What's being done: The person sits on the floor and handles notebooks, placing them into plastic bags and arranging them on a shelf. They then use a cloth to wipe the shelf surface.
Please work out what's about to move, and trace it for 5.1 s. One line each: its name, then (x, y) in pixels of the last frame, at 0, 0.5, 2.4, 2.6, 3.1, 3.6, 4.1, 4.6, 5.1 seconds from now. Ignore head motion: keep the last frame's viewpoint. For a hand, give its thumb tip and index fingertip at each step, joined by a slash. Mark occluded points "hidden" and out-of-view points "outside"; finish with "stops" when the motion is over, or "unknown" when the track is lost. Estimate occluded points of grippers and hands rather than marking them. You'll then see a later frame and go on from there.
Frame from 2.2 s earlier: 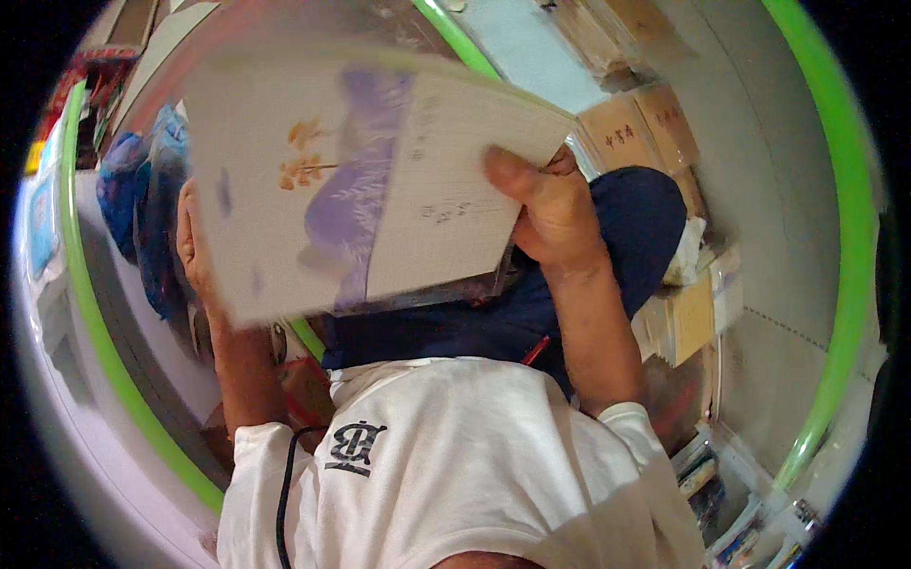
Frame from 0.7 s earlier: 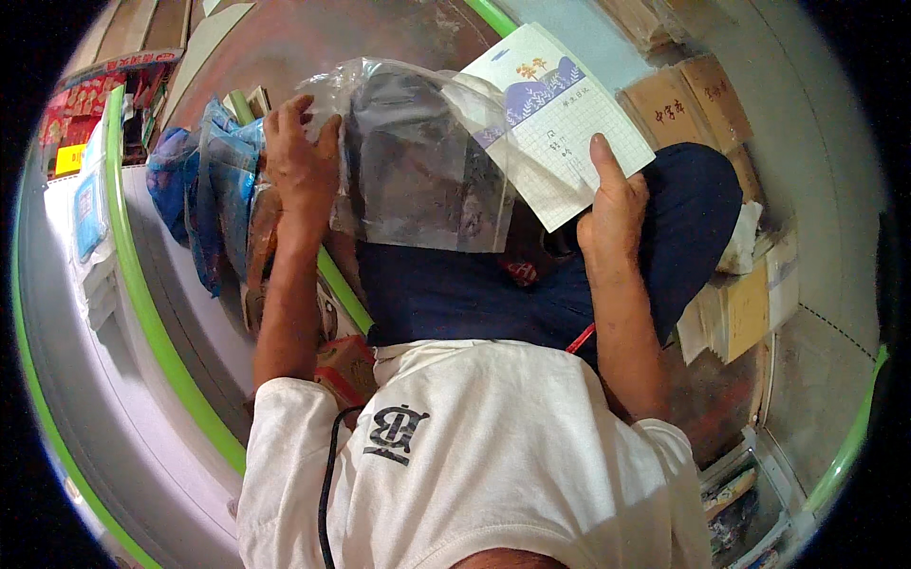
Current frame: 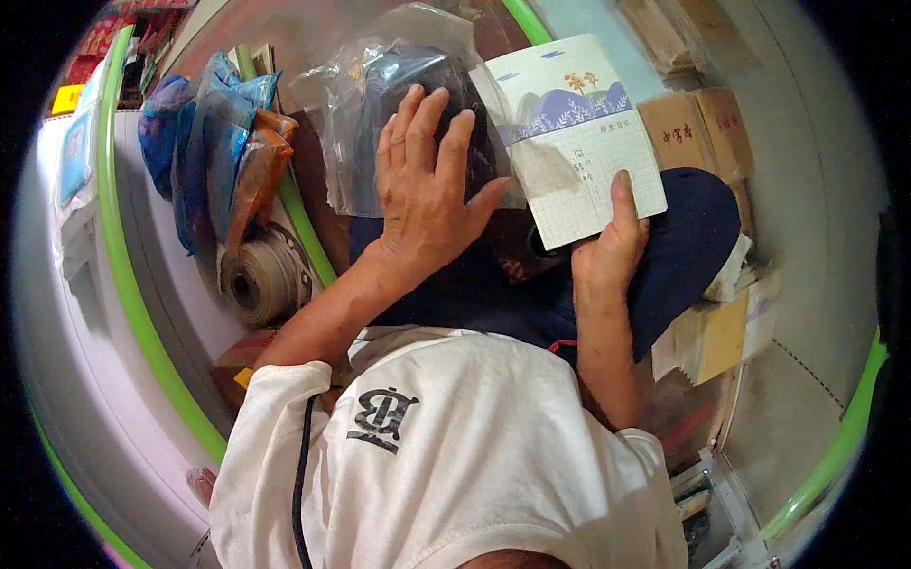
stack of white notebooks with purple mountain cover: (572, 139) (585, 123) (555, 114) (544, 114) (586, 106) (617, 142) (624, 139) (625, 71) (609, 77)
clear plastic bag: (413, 121) (393, 125) (298, 155) (237, 167) (247, 188) (386, 136) (374, 134) (418, 121) (416, 148)
left hand: (494, 180)/(474, 116) (434, 148)/(419, 94) (295, 88)/(320, 85) (228, 111)/(253, 105) (255, 100)/(270, 103) (452, 143)/(445, 103) (428, 138)/(413, 97) (511, 244)/(515, 212) (441, 210)/(436, 155)
right hand: (624, 175)/(621, 152) (624, 165)/(627, 149) (612, 195)/(628, 157) (618, 182)/(629, 145) (656, 163)/(664, 139) (671, 192)/(676, 167) (681, 192)/(687, 175) (686, 117)/(686, 105) (670, 117)/(673, 102)

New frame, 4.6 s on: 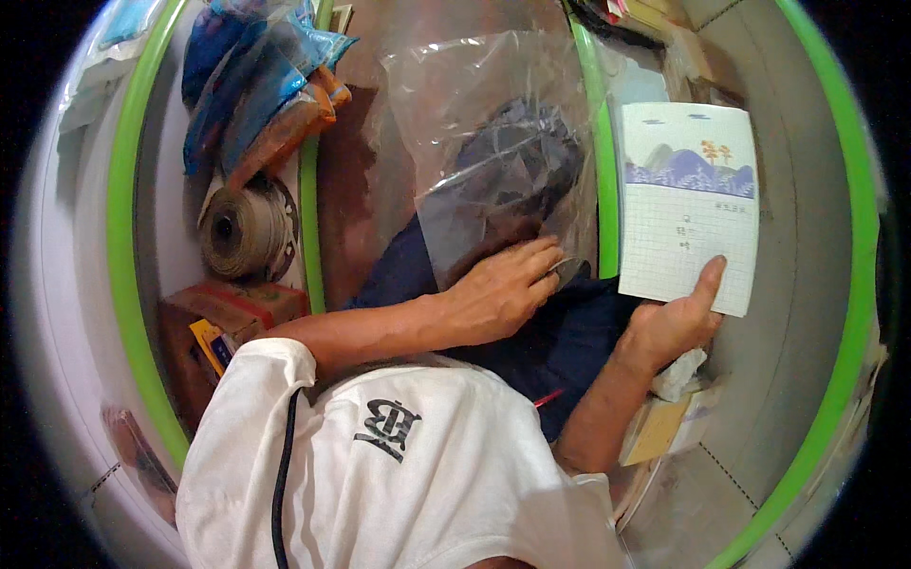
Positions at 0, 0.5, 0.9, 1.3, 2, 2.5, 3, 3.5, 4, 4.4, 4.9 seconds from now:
stack of white notebooks with purple mountain cover: (690, 206) (677, 205) (643, 259) (638, 261) (639, 269) (682, 278) (638, 247) (617, 247) (594, 276) (575, 264) (568, 196)
clear plastic bag: (491, 156) (500, 187) (548, 203) (535, 198) (547, 183) (509, 152) (482, 130) (502, 158) (516, 183) (550, 181) (586, 191)
left hand: (537, 302)/(554, 278) (496, 250)/(525, 205) (516, 189)/(517, 130) (512, 236)/(531, 207) (518, 257)/(524, 240) (471, 167)/(503, 171) (468, 156)/(468, 147) (469, 164)/(481, 152) (471, 168)/(492, 156) (510, 252)/(535, 248) (564, 318)/(586, 313)
right hand: (721, 260)/(718, 248) (709, 256)/(710, 242) (671, 288)/(672, 278) (662, 297)/(665, 280) (679, 328)/(682, 305) (720, 364)/(733, 338) (684, 338)/(708, 291) (646, 291)/(649, 265) (653, 293)/(638, 271) (621, 282)/(607, 247) (601, 273)/(591, 252)

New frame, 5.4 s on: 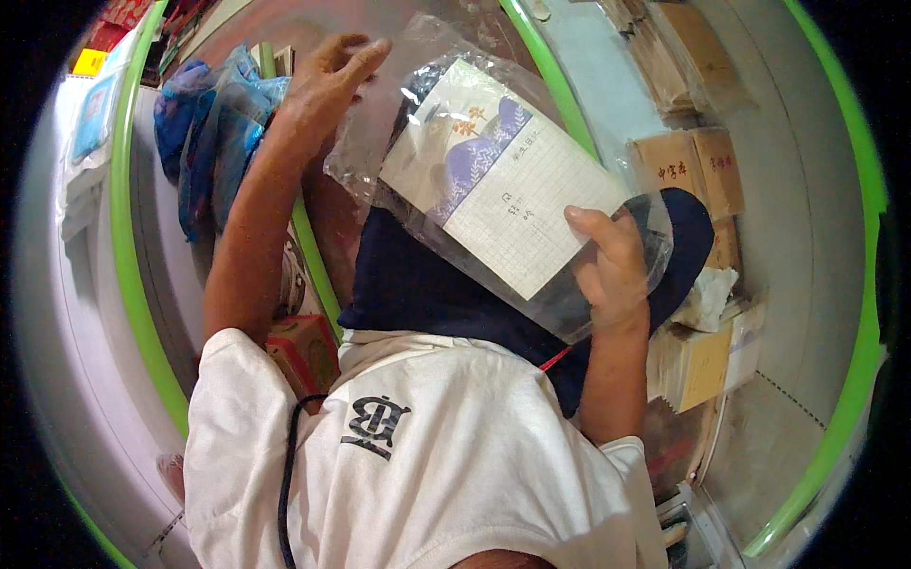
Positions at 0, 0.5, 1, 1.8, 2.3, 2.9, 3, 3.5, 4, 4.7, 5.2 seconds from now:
stack of white notebooks with purple mountain cover: (498, 176) (495, 197) (538, 223) (552, 180) (553, 169) (541, 157) (542, 157) (541, 156) (536, 154) (546, 190) (539, 189)
clear plastic bag: (491, 171) (486, 181) (463, 187) (455, 149) (456, 135) (464, 121) (466, 119) (466, 119) (462, 120) (491, 125) (471, 126)
left hand: (391, 55)/(379, 48) (399, 97)/(400, 109) (370, 114)/(376, 120) (331, 99)/(309, 89) (474, 252)/(474, 233) (471, 204)/(472, 201) (473, 203)/(472, 200) (473, 177)/(474, 175) (463, 159)/(471, 166) (458, 177)/(473, 185) (464, 190)/(482, 198)
right hand: (580, 211)/(564, 173) (576, 198)/(563, 188) (613, 239)/(604, 221) (609, 224)/(598, 204) (609, 213)/(595, 196) (595, 201)/(584, 183) (593, 201)/(583, 183) (592, 199)/(581, 180) (588, 199)/(577, 182) (580, 244)/(575, 210) (579, 236)/(572, 211)

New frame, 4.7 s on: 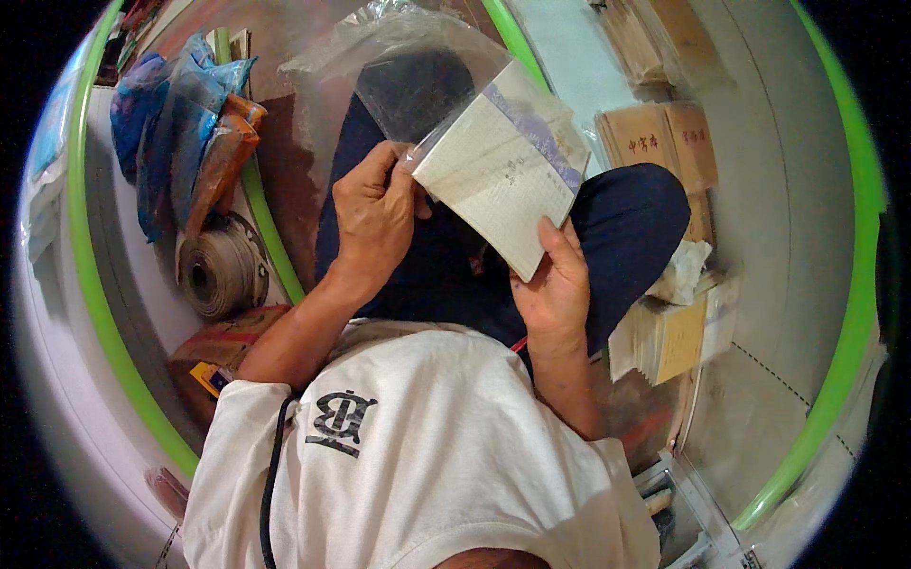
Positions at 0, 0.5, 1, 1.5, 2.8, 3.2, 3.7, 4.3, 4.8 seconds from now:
stack of white notebooks with purple mountain cover: (510, 166) (502, 165) (480, 159) (478, 158) (501, 159) (499, 156) (505, 150) (508, 155) (518, 150)
clear plastic bag: (448, 100) (427, 102) (396, 95) (398, 104) (435, 102) (434, 100) (438, 98) (445, 106) (462, 106)
left hand: (414, 157)/(430, 165) (421, 170)/(440, 177) (387, 185)/(405, 190) (388, 207)/(366, 186) (380, 168)/(377, 165) (384, 171)/(379, 162) (396, 174)/(393, 168) (404, 177)/(397, 173) (432, 201)/(433, 188)
right hand: (548, 222)/(541, 186) (546, 213)/(538, 187) (517, 185)/(496, 166) (511, 186)/(504, 162) (534, 187)/(519, 164) (537, 181)/(521, 158) (539, 177)/(526, 158) (542, 178)/(530, 160) (546, 176)/(537, 158)

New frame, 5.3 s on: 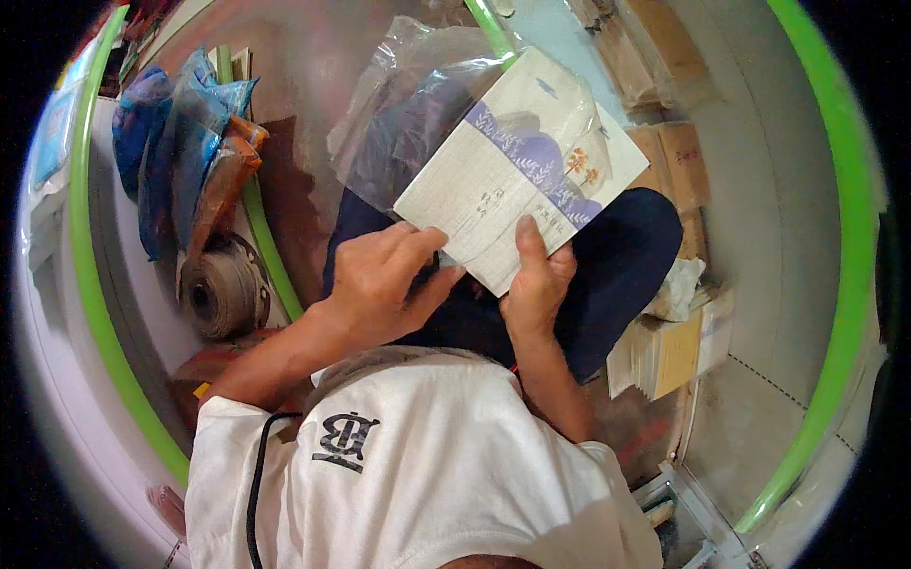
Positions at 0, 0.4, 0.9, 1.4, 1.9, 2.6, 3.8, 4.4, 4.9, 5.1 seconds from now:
stack of white notebooks with purple mountain cover: (522, 171) (549, 174) (497, 201) (497, 169) (368, 181) (381, 166) (573, 57) (566, 71) (574, 90) (569, 96)
clear plastic bag: (455, 128) (482, 78) (413, 43) (474, 38) (368, 103) (391, 102) (565, 59) (585, 50) (584, 66) (583, 68)
left hand: (447, 262)/(443, 241) (521, 184)/(484, 119) (436, 151)/(397, 95) (421, 217)/(452, 190) (242, 219)/(260, 196) (228, 192)/(273, 169) outside outside outside/(519, 3) outside
right hand: (525, 221)/(523, 203) (497, 256)/(511, 227) (531, 256)/(556, 217) (562, 249)/(570, 198) (502, 230)/(506, 183) (490, 205)/(467, 191) (584, 111)/(603, 103) (674, 97)/(679, 92) stops

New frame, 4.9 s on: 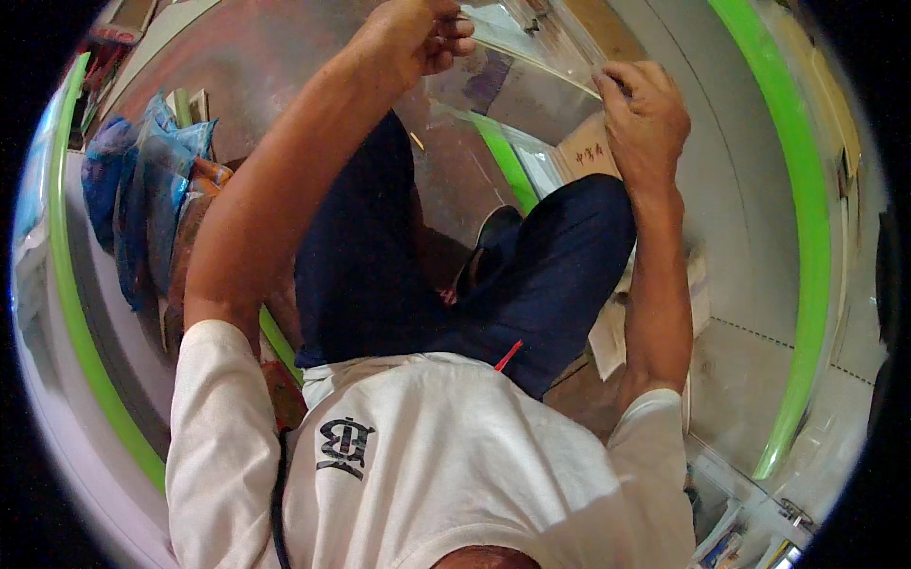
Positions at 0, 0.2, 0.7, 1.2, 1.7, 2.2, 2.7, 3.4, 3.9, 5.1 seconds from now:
stack of white notebooks with purple mountain cover: (512, 88) (508, 94) (501, 96) (484, 109) (479, 87) (471, 124) (489, 132) (483, 140) (488, 163) (592, 151)
clear plastic bag: (520, 64) (518, 66) (522, 69) (520, 75) (525, 56) (512, 72) (530, 78) (513, 102) (496, 156) (581, 162)
left hand: (445, 1)/(453, 15) outside/(446, 12) outside outside outside outside (451, 72)/(443, 71) (464, 85)/(461, 84) (467, 93)/(458, 74) (532, 100)/(520, 98)
right hand: (611, 76)/(611, 67) (609, 76)/(611, 69) (621, 71)/(623, 61) (626, 70)/(630, 61) (575, 119)/(589, 99) (535, 100)/(525, 104) (578, 101)/(563, 103) (508, 132)/(518, 106) (492, 157)/(485, 138) (612, 212)/(601, 185)

